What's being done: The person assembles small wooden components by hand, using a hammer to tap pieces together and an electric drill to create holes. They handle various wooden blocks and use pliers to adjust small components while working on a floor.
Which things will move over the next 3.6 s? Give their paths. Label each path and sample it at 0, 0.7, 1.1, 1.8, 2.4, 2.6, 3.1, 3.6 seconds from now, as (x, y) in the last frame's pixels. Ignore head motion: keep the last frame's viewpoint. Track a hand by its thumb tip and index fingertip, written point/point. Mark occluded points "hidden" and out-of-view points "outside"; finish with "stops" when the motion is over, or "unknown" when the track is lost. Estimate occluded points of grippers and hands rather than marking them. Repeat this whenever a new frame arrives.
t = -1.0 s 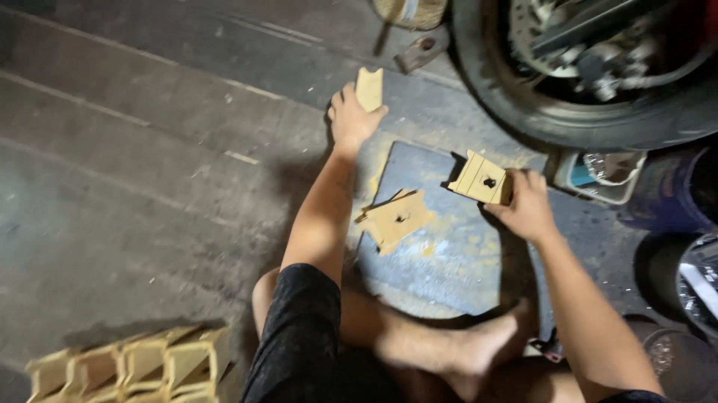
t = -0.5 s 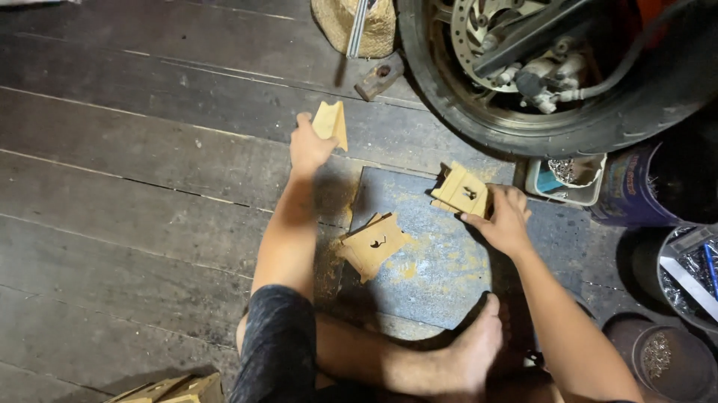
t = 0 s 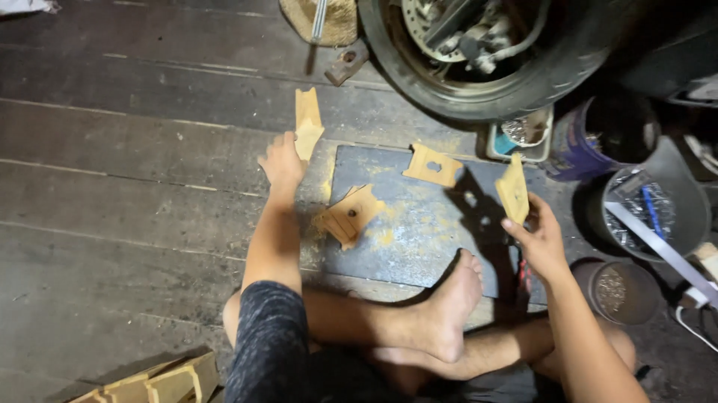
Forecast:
wooden box assembly with keyhole: (513, 191) (518, 219) (490, 226) (450, 229) (449, 226) (448, 224) (442, 224) (440, 222)
narrow notched wooden slat: (306, 140) (441, 243) (433, 235) hidden hidden hidden hidden hidden
left hand: (298, 156)/(295, 139) (432, 264)/(430, 249) (429, 235)/(428, 229) (437, 247)/(444, 231) (439, 250)/(448, 229) (438, 243)/(446, 229) (440, 238)/(440, 236) (435, 240)/(439, 234)
right hand: (504, 219)/(528, 193) (510, 248)/(531, 224) (491, 256)/(515, 218) (456, 258)/(466, 217) (463, 251)/(476, 245) (463, 250)/(475, 245) (462, 250)/(472, 244) (465, 247)/(470, 241)

